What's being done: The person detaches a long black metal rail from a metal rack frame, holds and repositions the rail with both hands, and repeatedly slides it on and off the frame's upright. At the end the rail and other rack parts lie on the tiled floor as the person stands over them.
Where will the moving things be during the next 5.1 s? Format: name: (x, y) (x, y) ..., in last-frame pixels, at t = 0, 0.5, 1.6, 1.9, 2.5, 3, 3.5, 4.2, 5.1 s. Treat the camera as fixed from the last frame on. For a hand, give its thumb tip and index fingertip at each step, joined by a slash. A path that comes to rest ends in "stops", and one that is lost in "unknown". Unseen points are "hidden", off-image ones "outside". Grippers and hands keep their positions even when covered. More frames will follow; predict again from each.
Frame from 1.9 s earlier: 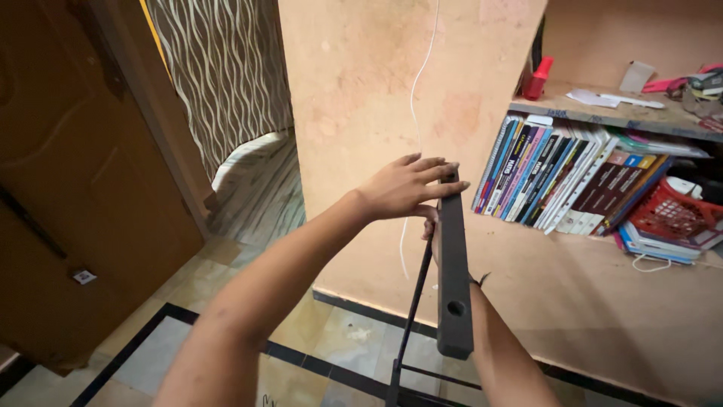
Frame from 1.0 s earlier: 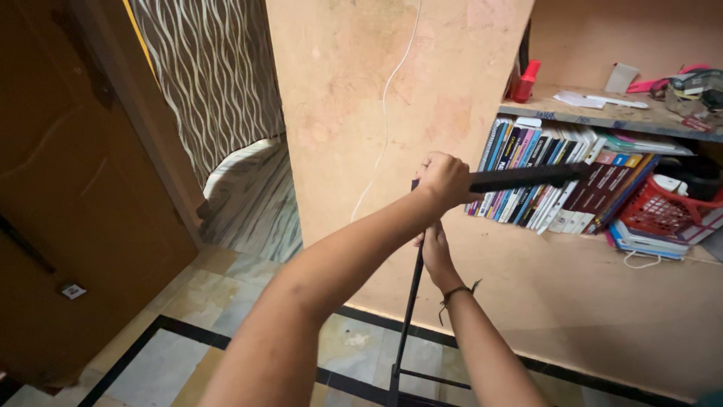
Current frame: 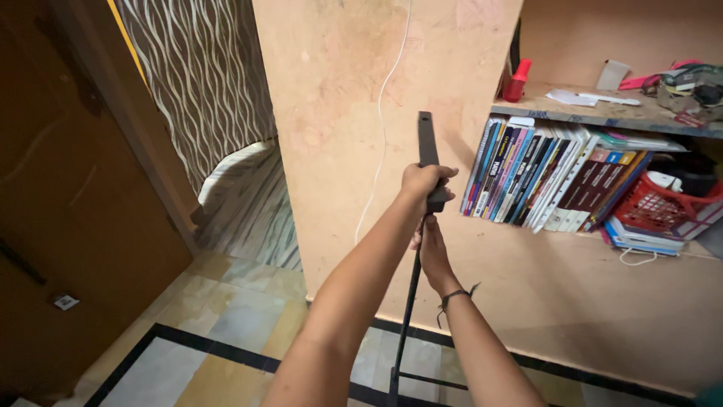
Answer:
long black rack rail: (429, 156) (385, 169) (504, 252) (525, 202) (445, 159) (428, 157) (404, 163) (363, 198) (518, 230)
left hand: (453, 170)/(447, 174) (420, 166)/(408, 171) (474, 235)/(487, 213) (510, 212)/(506, 192) (452, 174)/(433, 168) (440, 168)/(434, 154) (430, 157)/(407, 157) (392, 190)/(374, 183) (524, 250)/(505, 217)
right hand: (432, 216)/(415, 225) (421, 231)/(425, 217) (430, 226)/(427, 207) (427, 222)/(424, 217) (414, 226)/(410, 219) (423, 222)/(415, 215) (430, 218)/(412, 231) (433, 208)/(417, 221) (420, 220)/(417, 218)

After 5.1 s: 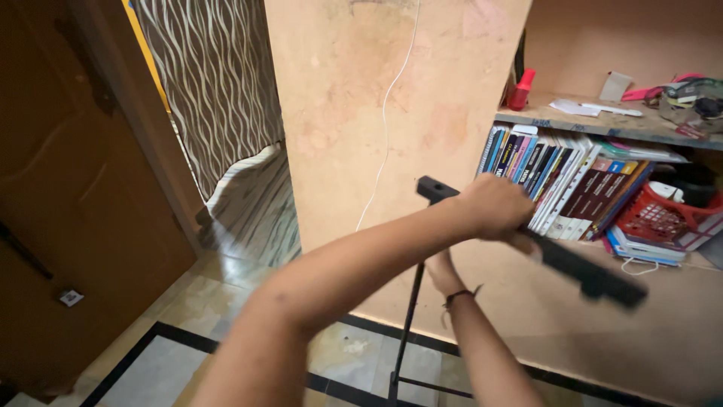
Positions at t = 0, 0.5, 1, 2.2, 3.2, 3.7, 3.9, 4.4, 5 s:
long black rack rail: (520, 237) (419, 172) (381, 184) (519, 243) (524, 235) (531, 223) (515, 192) (507, 188) (426, 166)
left hand: (526, 256)/(507, 223) (425, 157)/(409, 140) (331, 155)/(310, 176) (602, 297)/(552, 307) (434, 233)/(427, 210) (459, 210)/(439, 203) (457, 212)/(454, 222) (458, 217)/(454, 221) (451, 214)/(448, 220)
right hand: (423, 225)/(420, 223) (437, 226)/(417, 239) (441, 222)/(423, 234) (446, 211)/(428, 223) (440, 233)/(445, 244) (415, 188)/(446, 196) (426, 194)/(449, 199) (422, 177)/(497, 191) (440, 205)/(440, 169)

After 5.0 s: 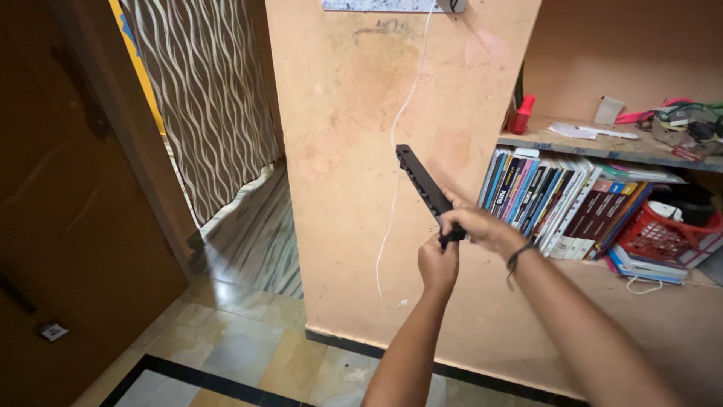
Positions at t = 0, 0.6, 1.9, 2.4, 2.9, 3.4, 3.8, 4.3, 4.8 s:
long black rack rail: (427, 188) (419, 188) (428, 188) (433, 191) (370, 220) (372, 250) (446, 297) (536, 289) (464, 192)
left hand: (454, 235)/(452, 242) (450, 237)/(446, 246) (457, 242)/(450, 255) (460, 250)/(454, 258) (457, 243)/(453, 253) (455, 235)/(451, 228) (446, 239)/(453, 241) (465, 239)/(461, 247) (458, 234)/(454, 249)
right hand: (444, 226)/(440, 191) (436, 215)/(438, 198) (427, 213)/(447, 188) (429, 227)/(457, 188) (432, 236)/(420, 212) (416, 236)/(423, 225) (430, 235)/(457, 219) (464, 248)/(454, 223) (457, 231)/(436, 227)

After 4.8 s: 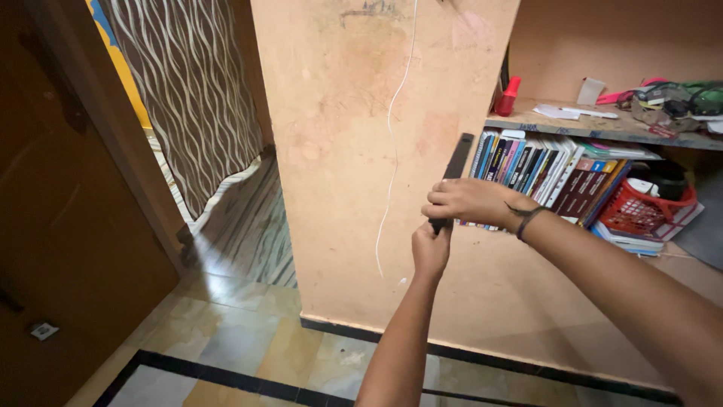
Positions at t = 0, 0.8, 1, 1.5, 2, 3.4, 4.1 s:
long black rack rail: (453, 175) (428, 173) (422, 175) (360, 219) (464, 284) (454, 179) (423, 175)
right hand: (447, 214)/(427, 210) (424, 198)/(427, 191) (425, 205)/(423, 193) (427, 223)/(388, 213) (445, 231)/(436, 239) (426, 196)/(429, 178) (425, 209)/(422, 164)

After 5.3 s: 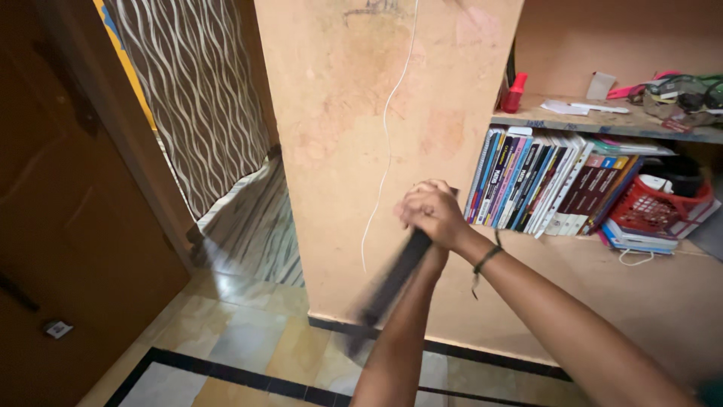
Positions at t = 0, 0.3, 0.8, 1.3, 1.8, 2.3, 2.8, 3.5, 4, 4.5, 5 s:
long black rack rail: (406, 262) (485, 279) (510, 199) (450, 175) (451, 179) (397, 182) (367, 232) (519, 259) (483, 188) (450, 178) (415, 177)
left hand: (439, 210)/(441, 199) (448, 229)/(455, 224) (452, 217)/(450, 233) (445, 217)/(442, 235) (445, 219)/(443, 233) (451, 228)/(448, 239) (449, 224)/(443, 221) (450, 222)/(448, 234) (444, 219)/(439, 237) (450, 222)/(445, 240) (450, 226)/(447, 239)
right hand: (403, 214)/(411, 222) (445, 243)/(441, 179) (485, 216)/(466, 199) (459, 187)/(430, 178) (420, 182)/(470, 149) (412, 207)/(397, 160) (360, 205)/(383, 221) (479, 256)/(471, 199) (481, 212)/(486, 182) (420, 164)/(450, 167) (410, 199)/(406, 147)

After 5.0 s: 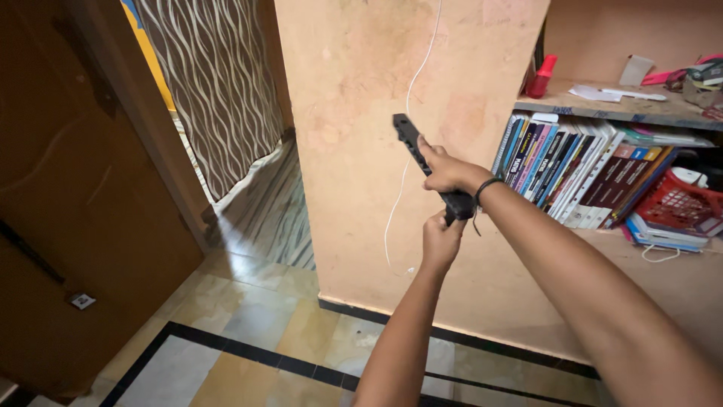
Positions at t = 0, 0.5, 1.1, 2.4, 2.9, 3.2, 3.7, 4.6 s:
long black rack rail: (430, 164) (382, 229) (538, 225) (373, 218) (523, 268) (528, 190) (445, 166) (465, 277)
left hand: (465, 215)/(461, 228) (458, 209)/(443, 189) (464, 210)/(461, 225) (469, 208)/(462, 212) (465, 216)/(467, 223) (465, 212)/(462, 229) (463, 218)/(460, 230) (456, 212)/(459, 206)
right hand: (424, 186)/(423, 133) (368, 215)/(385, 227) (526, 246)/(510, 212) (348, 219)/(366, 218) (494, 269)/(481, 185) (544, 212)/(550, 184) (428, 155)/(439, 161) (434, 258)/(440, 242)

